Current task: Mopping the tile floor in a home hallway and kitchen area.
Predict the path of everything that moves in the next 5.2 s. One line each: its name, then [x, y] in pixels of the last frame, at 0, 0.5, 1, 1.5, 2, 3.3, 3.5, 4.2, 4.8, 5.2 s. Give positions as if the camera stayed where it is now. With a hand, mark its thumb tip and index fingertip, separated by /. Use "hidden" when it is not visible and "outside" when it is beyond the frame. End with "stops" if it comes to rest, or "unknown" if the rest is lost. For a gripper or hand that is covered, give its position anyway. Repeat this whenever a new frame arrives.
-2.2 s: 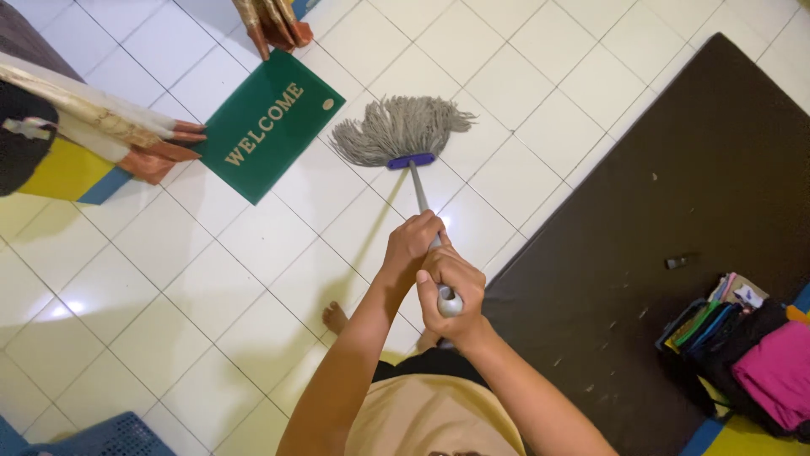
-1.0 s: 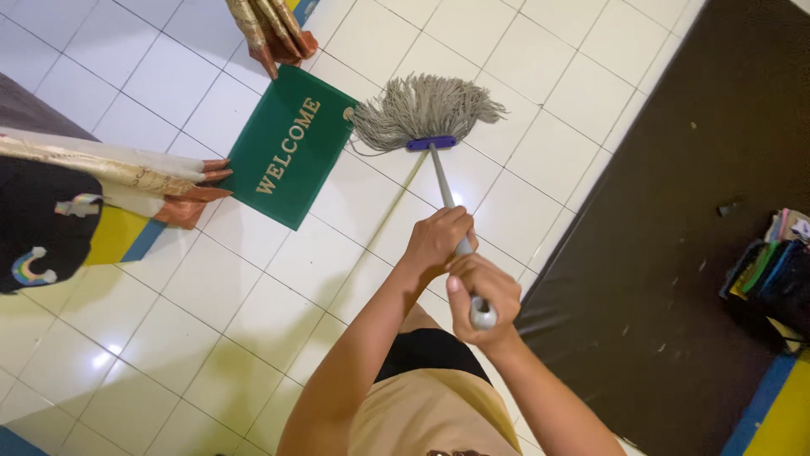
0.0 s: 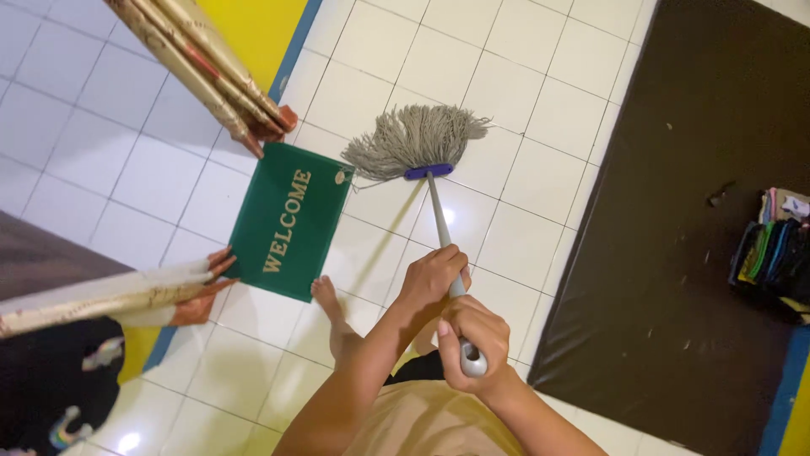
grey string mop with purple head clamp: [430, 177] [404, 114] [383, 126] [428, 120] [420, 149] [404, 132] [424, 133] [432, 170] [451, 207] [456, 234]
left hand: [463, 271]/[460, 272] [408, 213]/[408, 211] [392, 241]/[389, 236] [399, 237]/[400, 236] [403, 273]/[398, 269] [346, 242]/[344, 236] [367, 231]/[365, 228] [365, 267]/[365, 263] [376, 305]/[376, 298] [383, 327]/[381, 322]
right hand: [447, 318]/[455, 338] [369, 222]/[369, 234] [338, 248]/[336, 260] [353, 257]/[354, 264] [353, 293]/[348, 310] [279, 232]/[268, 243] [305, 221]/[296, 230] [308, 262]/[297, 274] [322, 310]/[312, 318] [334, 342]/[319, 355]

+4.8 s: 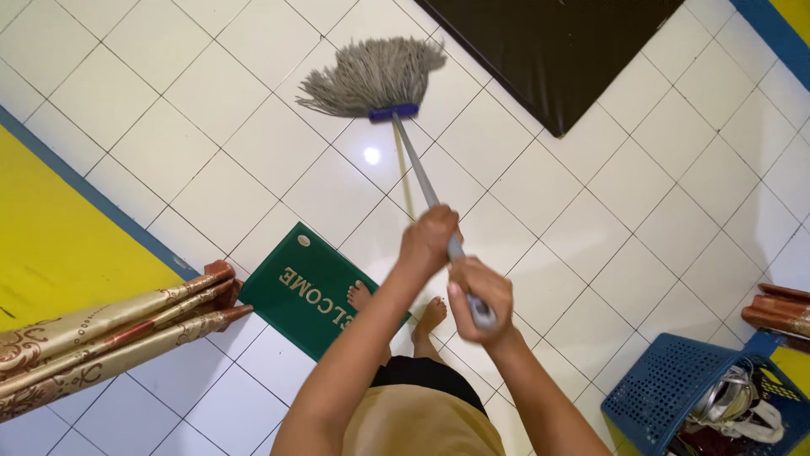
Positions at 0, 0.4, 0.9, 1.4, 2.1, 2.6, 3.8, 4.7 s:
grey string mop with purple head clamp: [395, 119] [424, 126] [450, 138] [452, 167] [419, 143] [378, 138] [338, 130] [373, 145]
left hand: [456, 235]/[450, 233] [479, 237]/[474, 236] [500, 234]/[494, 234] [532, 248]/[520, 251] [464, 196]/[449, 200] [434, 191]/[425, 202] [401, 165]/[392, 175] [427, 155]/[422, 170]
right hand: [455, 281]/[458, 293] [487, 281]/[494, 299] [508, 287]/[521, 298] [556, 321]/[576, 339] [455, 253]/[476, 263] [435, 263]/[456, 270] [426, 215]/[436, 215] [468, 207]/[488, 199]

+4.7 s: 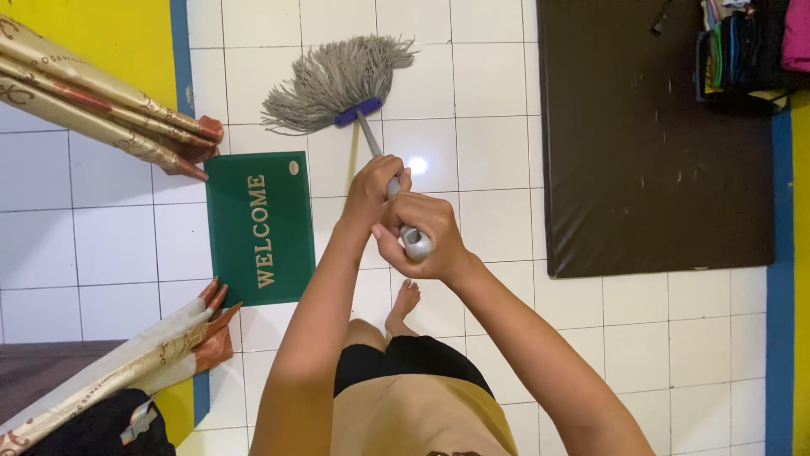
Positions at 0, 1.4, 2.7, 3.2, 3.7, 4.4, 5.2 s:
grey string mop with purple head clamp: [361, 117] [328, 142] [426, 342] [461, 373] [486, 409] [539, 412] [577, 394]
left hand: [407, 172]/[392, 179] [392, 204]/[378, 210] [483, 366]/[472, 375] [503, 400]/[490, 407] [532, 408]/[518, 412] [559, 434]/[551, 442] [584, 440]/[578, 451]
right hand: [379, 226]/[399, 235] [360, 245]/[373, 255] outside outside outside outside outside

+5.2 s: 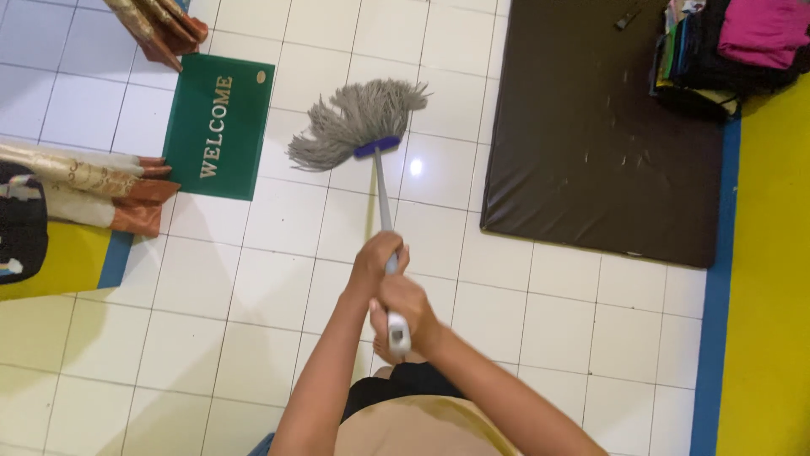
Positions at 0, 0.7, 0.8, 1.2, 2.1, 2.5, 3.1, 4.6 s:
grey string mop with purple head clamp: [377, 152] [393, 175] [397, 162] [410, 145] [487, 142] [526, 181] [507, 174] [319, 256]
left hand: [402, 247]/[391, 252] [443, 276]/[430, 279] [442, 263]/[431, 265] [436, 229]/[424, 231] [516, 236]/[506, 239] [578, 287]/[570, 290] [557, 256]/[548, 257] [417, 293]/[409, 309]
right hand: [377, 300]/[388, 310] [424, 324]/[427, 335] [429, 307]/[433, 316] [416, 256]/[423, 265] [517, 273]/[521, 279] [610, 330]/[615, 347] [581, 293]/[587, 301] [425, 370]/[440, 371]

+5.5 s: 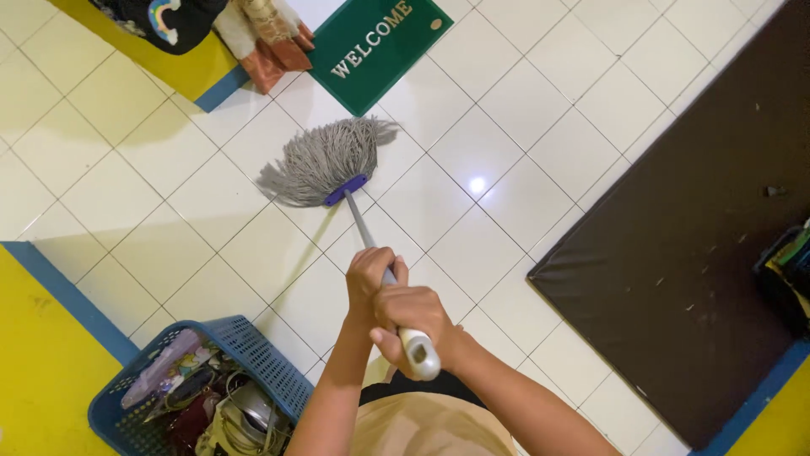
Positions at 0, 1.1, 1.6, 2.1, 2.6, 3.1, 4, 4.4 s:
grey string mop with purple head clamp: [348, 195] [275, 129] [245, 95] [262, 138] [249, 141] [223, 174] [138, 184] [95, 237]
left hand: [397, 256]/[386, 270] [365, 212]/[352, 220] [337, 173]/[329, 180] [384, 201]/[379, 211] [350, 176]/[346, 187] [345, 212]/[340, 222] [269, 238]/[261, 247] [227, 283]/[220, 296]
right hand: [376, 327]/[398, 331] [353, 259]/[364, 257] [328, 213]/[335, 212] [398, 248]/[406, 246] [350, 211]/[364, 214] [349, 254]/[360, 252] [268, 290]/[270, 287] [193, 363]/[204, 356]

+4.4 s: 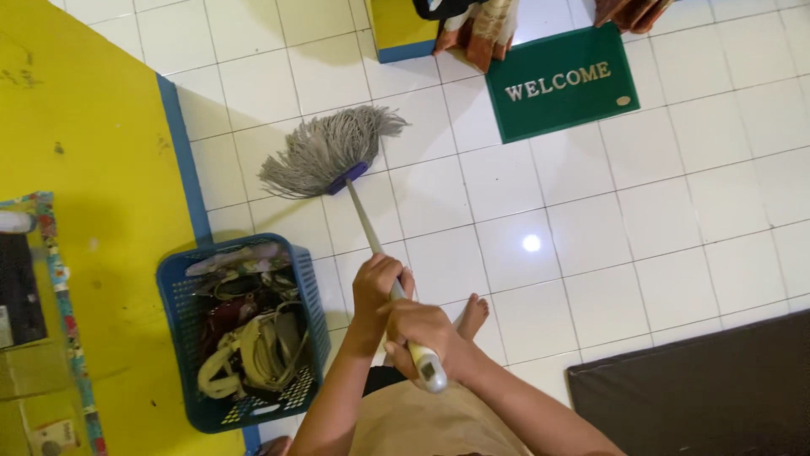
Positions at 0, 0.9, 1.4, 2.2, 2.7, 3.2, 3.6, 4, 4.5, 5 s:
grey string mop with purple head clamp: [348, 182] [246, 210] [231, 210] [336, 242] [406, 282] [431, 287] [453, 311] [456, 276] [486, 328] [500, 320]
left hand: [405, 270]/[397, 279] [332, 276]/[325, 287] [312, 278]/[303, 286] [385, 326]/[379, 327] [445, 376]/[436, 383] [452, 392]/[443, 398] [473, 398]/[460, 403] [455, 362]/[442, 363] [474, 437]/[459, 437] [463, 395]/[450, 392]
right hand: [389, 344]/[404, 346] [322, 346]/[334, 343] [298, 338]/[309, 333] [378, 423]/[384, 425] outside outside outside [433, 434]/[436, 443] outside outside

